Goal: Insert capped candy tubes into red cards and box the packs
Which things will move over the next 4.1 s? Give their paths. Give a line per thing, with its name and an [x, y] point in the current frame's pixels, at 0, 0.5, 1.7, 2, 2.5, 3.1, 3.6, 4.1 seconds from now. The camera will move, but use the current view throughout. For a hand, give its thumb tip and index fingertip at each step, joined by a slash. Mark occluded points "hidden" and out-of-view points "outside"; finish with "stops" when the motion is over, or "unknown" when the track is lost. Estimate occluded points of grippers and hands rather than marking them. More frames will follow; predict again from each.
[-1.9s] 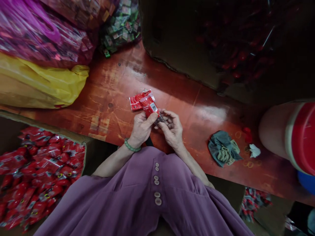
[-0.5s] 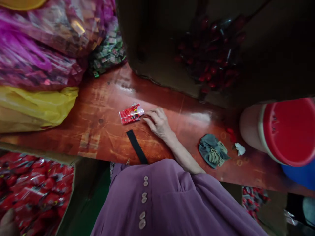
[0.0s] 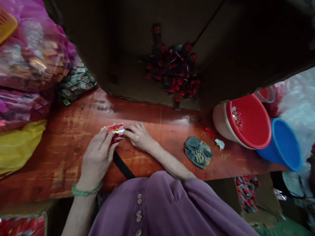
red printed card sleeve: hidden [117, 130] [126, 142] [126, 150] [132, 159] [131, 151] [137, 152] [146, 152]
red-capped candy tube: [177, 102] [180, 101] [142, 140] [137, 149] [141, 157] [146, 151] [152, 157] [160, 162]
left hand: [114, 148]/[112, 134] [121, 137]/[122, 133] [127, 145]/[126, 145] [131, 152]/[129, 151] [137, 157]/[138, 158] [138, 156]/[138, 152] [149, 156]/[146, 153] [156, 160]/[152, 155]
right hand: [126, 134]/[122, 132] [171, 106]/[176, 99] [143, 144]/[139, 136] [140, 151]/[131, 147] [140, 160]/[130, 157] [143, 154]/[139, 147] [154, 160]/[150, 152] [158, 163]/[156, 149]

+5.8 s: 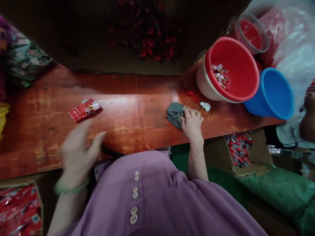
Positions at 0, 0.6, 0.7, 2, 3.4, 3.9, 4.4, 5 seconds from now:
red printed card sleeve: hidden hidden hidden [87, 104] [103, 120] [109, 128] [111, 126] [108, 122]
red-capped candy tube: hidden hidden hidden [144, 77] [112, 116] [121, 121] [120, 119] [119, 114]
right hand: [182, 116]/[182, 109] [183, 113]/[184, 116] [180, 102]/[179, 105] [147, 78]/[137, 74] [110, 121]/[102, 115] [115, 128]/[114, 126] [115, 126]/[113, 125] [114, 119]/[112, 117]

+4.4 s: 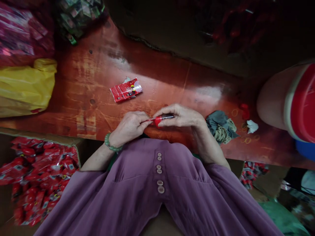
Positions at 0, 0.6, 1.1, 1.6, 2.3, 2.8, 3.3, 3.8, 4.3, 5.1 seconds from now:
red printed card sleeve: [150, 120] [151, 117] [149, 122] [149, 119] [149, 113] [143, 101] [140, 101] [138, 100] [138, 110] hidden
red-capped candy tube: [164, 118] [169, 115] [165, 118] [164, 116] [165, 110] [156, 105] [156, 110] [154, 110] [152, 115] hidden
left hand: [152, 121]/[153, 124] [154, 119]/[154, 118] [157, 125]/[157, 126] unknown
right hand: [159, 125]/[154, 120] [162, 120]/[158, 114] [159, 125]/[153, 121] [158, 121]/[153, 120] [158, 110]/[155, 110] [155, 108]/[151, 101] [158, 112]/[157, 106] [152, 117]/[151, 106] [144, 123]/[150, 120] [134, 96]/[128, 95]

